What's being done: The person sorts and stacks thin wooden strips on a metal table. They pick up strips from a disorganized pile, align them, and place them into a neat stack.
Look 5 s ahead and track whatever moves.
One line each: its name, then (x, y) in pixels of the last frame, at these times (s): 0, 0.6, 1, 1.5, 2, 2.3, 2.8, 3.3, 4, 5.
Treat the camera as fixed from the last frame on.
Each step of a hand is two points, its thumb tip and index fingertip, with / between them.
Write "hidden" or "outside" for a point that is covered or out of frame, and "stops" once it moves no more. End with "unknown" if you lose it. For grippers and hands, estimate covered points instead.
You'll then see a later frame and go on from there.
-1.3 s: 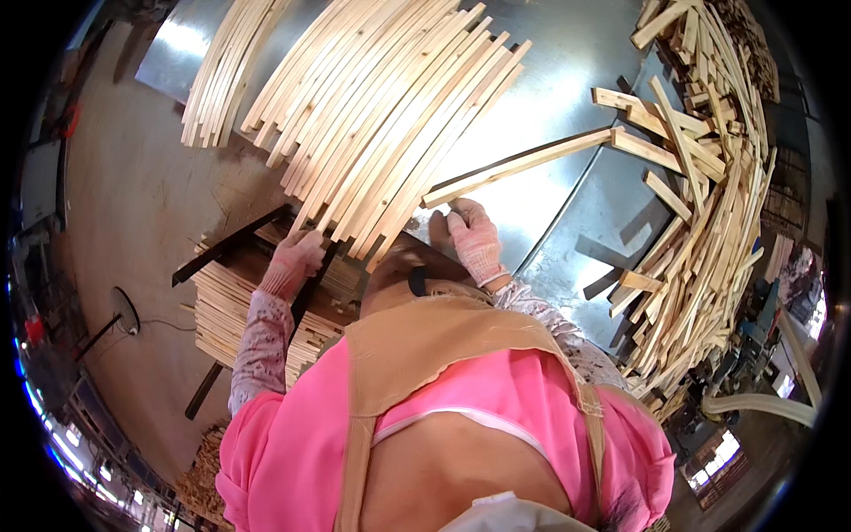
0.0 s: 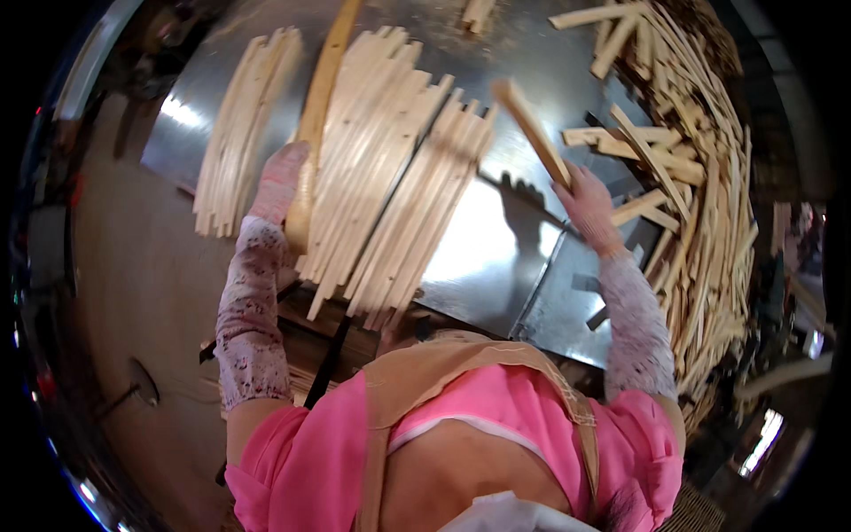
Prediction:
long golden wooden strip: (318, 120) (590, 111) hidden hidden hidden hidden hidden hidden hidden hidden
flat pale wooden strip: (535, 133) (675, 173) (650, 167) (682, 195) (551, 211) (512, 204) (499, 210) (491, 212) hidden hidden
yellowish wooden strip: hidden (601, 126) (601, 126) (564, 139) (477, 183) (465, 185) (461, 188) (471, 202) (311, 102) (276, 150)
pale wooden strip: hidden (675, 168) (686, 178) (652, 221) (551, 236) (515, 256) (491, 250) hidden hidden hidden
left hand: (302, 146)/(313, 155) (561, 171)/(555, 155) (609, 170)/(606, 135) (588, 217)/(575, 217) (496, 279)/(495, 271) (457, 274)/(463, 269) (436, 280)/(421, 260) (448, 297)/(454, 292) (303, 132)/(285, 113) (284, 138)/(271, 133)
right hand: (555, 184)/(562, 164) (548, 189)/(554, 176) (668, 195)/(678, 181) (668, 198)/(658, 199) (530, 230)/(521, 220) (495, 229)/(492, 226) (473, 247)/(483, 229) (470, 237)/(468, 228) (499, 144)/(506, 106) (426, 291)/(456, 259)

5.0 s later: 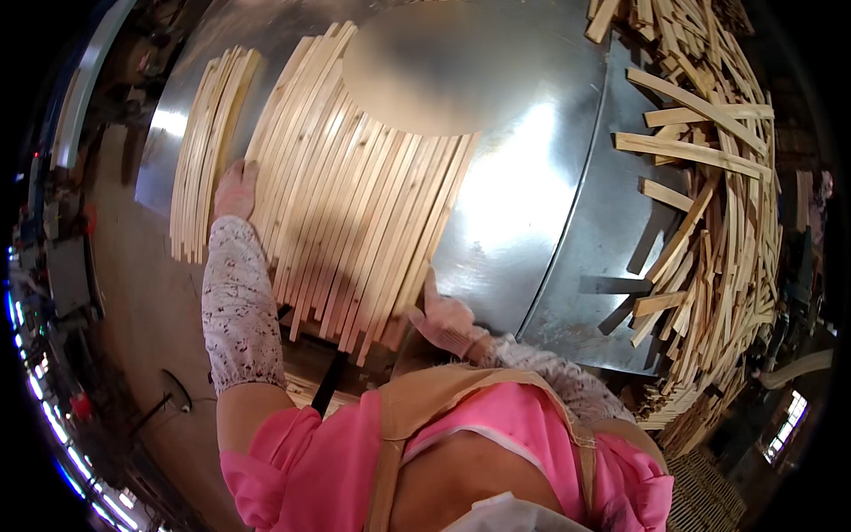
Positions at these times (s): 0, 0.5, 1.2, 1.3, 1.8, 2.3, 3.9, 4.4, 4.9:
wide bundle of pale wooden strips: (352, 199) (365, 228) (413, 221) (411, 224) (415, 207) (450, 140) (363, 179) (338, 202) (338, 202)
slender pale wooden strip: hidden hidden hidden hidden hidden hidden hidden (207, 164) outside
left hand: (251, 169)/(241, 165) (269, 196)/(253, 187) (317, 149)/(303, 135) (321, 154)/(300, 137) (247, 110)/(267, 62) (306, 147)/(298, 116) (337, 217)/(307, 189) (236, 251)/(234, 246) outside
right hand: (413, 307)/(445, 267) (438, 222)/(465, 198) (480, 159)/(503, 141) (479, 162)/(500, 144) (584, 111)/(596, 71) (567, 154)/(581, 127) (355, 51)/(368, 38) (465, 76)/(465, 62) (474, 105)/(487, 96)

